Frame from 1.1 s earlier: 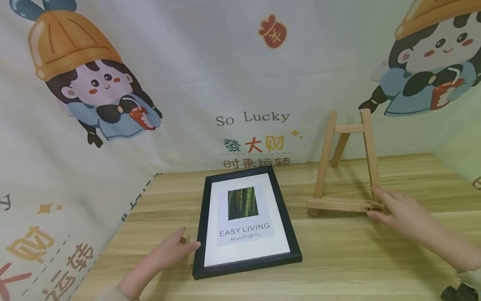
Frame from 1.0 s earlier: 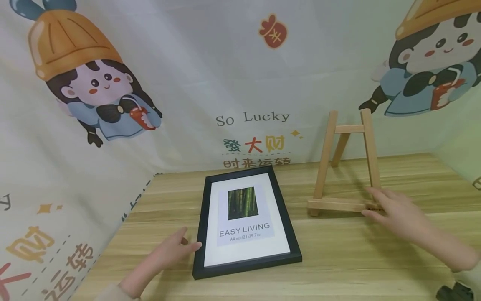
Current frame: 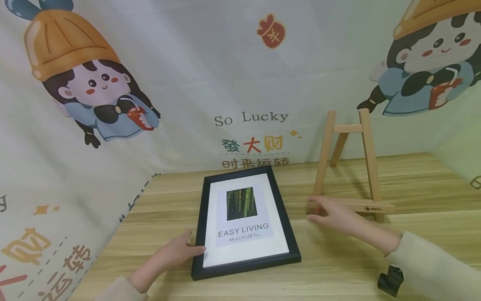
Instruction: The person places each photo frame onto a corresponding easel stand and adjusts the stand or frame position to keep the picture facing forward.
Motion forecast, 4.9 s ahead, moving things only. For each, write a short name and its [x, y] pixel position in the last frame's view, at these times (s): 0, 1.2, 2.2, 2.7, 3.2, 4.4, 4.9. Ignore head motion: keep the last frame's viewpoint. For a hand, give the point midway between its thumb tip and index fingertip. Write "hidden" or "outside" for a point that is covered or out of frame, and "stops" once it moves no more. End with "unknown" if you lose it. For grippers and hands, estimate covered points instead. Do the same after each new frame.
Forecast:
left hand: [195, 233] [201, 238] [203, 240] [203, 239] [202, 239] [202, 241] [203, 244]
right hand: [296, 205] [278, 221] [275, 226] [274, 228] [276, 228] [282, 226] [283, 224]

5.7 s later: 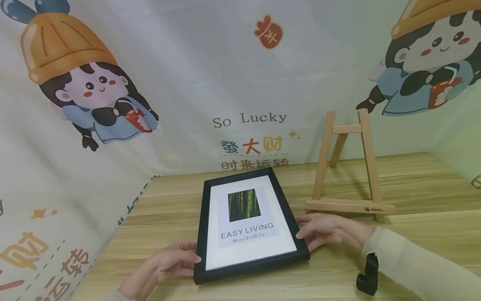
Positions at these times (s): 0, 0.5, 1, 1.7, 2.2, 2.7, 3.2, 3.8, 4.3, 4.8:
black photo frame: [248, 222] [247, 219] [245, 214] [242, 205] [242, 201] [240, 192] [238, 187] [240, 183] [241, 176] [243, 167]
left hand: [196, 245] [196, 245] [197, 243] [195, 239] [194, 236] [192, 232] [191, 225] [193, 222] [195, 218] [197, 209]
right hand: [287, 223] [288, 223] [288, 220] [286, 215] [286, 213] [285, 208] [284, 204] [287, 201] [289, 196] [292, 189]

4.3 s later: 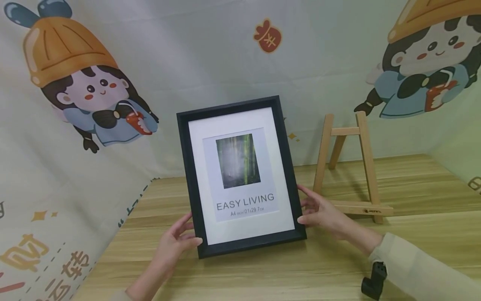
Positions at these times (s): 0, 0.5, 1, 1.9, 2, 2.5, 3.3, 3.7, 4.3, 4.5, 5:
black photo frame: [240, 178] [243, 169] [247, 157] [263, 145] [266, 144] [276, 141] [291, 137] [299, 136] [310, 136] [315, 135] [323, 133]
left hand: [194, 219] [197, 211] [200, 201] [214, 190] [216, 189] [224, 186] [237, 182] [244, 182] [253, 180] [256, 179] [262, 177]
right hand: [288, 197] [291, 191] [296, 182] [310, 174] [312, 173] [321, 172] [334, 171] [341, 170] [351, 170] [355, 170] [363, 170]

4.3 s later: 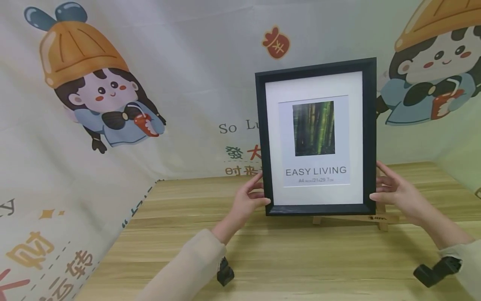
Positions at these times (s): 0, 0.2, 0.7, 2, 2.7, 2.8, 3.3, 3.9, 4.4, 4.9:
black photo frame: [316, 140] [321, 140] [330, 138] [348, 136] [356, 139] stops
left hand: [259, 183] [262, 183] [268, 180] [282, 178] [289, 178] stops
right hand: [357, 175] [362, 175] [369, 175] [387, 175] [392, 176] [392, 176] [392, 177] stops

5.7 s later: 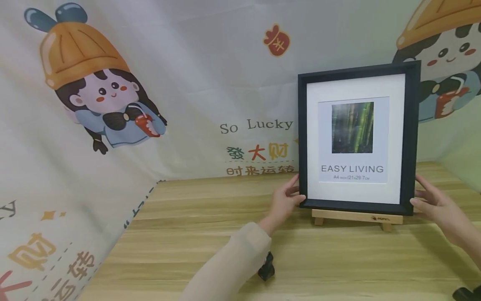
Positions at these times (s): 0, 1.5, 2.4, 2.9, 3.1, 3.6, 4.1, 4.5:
left hand: [292, 182] [291, 188] [297, 191] [297, 192] [297, 192] [297, 192] [295, 192] [291, 191]
right hand: [392, 182] [391, 194] [385, 200] [384, 199] [383, 198] [382, 198] [377, 198] [373, 197]

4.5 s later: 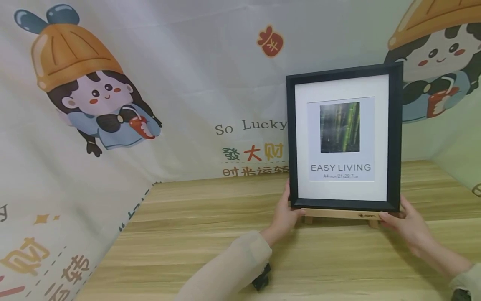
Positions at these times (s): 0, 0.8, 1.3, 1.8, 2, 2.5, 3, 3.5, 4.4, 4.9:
black photo frame: [343, 139] [333, 139] [327, 139] [320, 140] [317, 140] [312, 141] [305, 141] [299, 142] [290, 145] [287, 145]
wooden easel stand: [342, 215] [333, 214] [327, 215] [321, 214] [318, 214] [314, 214] [309, 215] [304, 216] [296, 217] [293, 218]
left hand: [287, 191] [279, 192] [275, 193] [269, 193] [268, 193] [264, 193] [259, 196] [254, 198] [247, 200] [244, 201]
right hand: [367, 196] [358, 195] [353, 195] [347, 194] [345, 193] [342, 194] [338, 195] [333, 196] [325, 196] [322, 196]

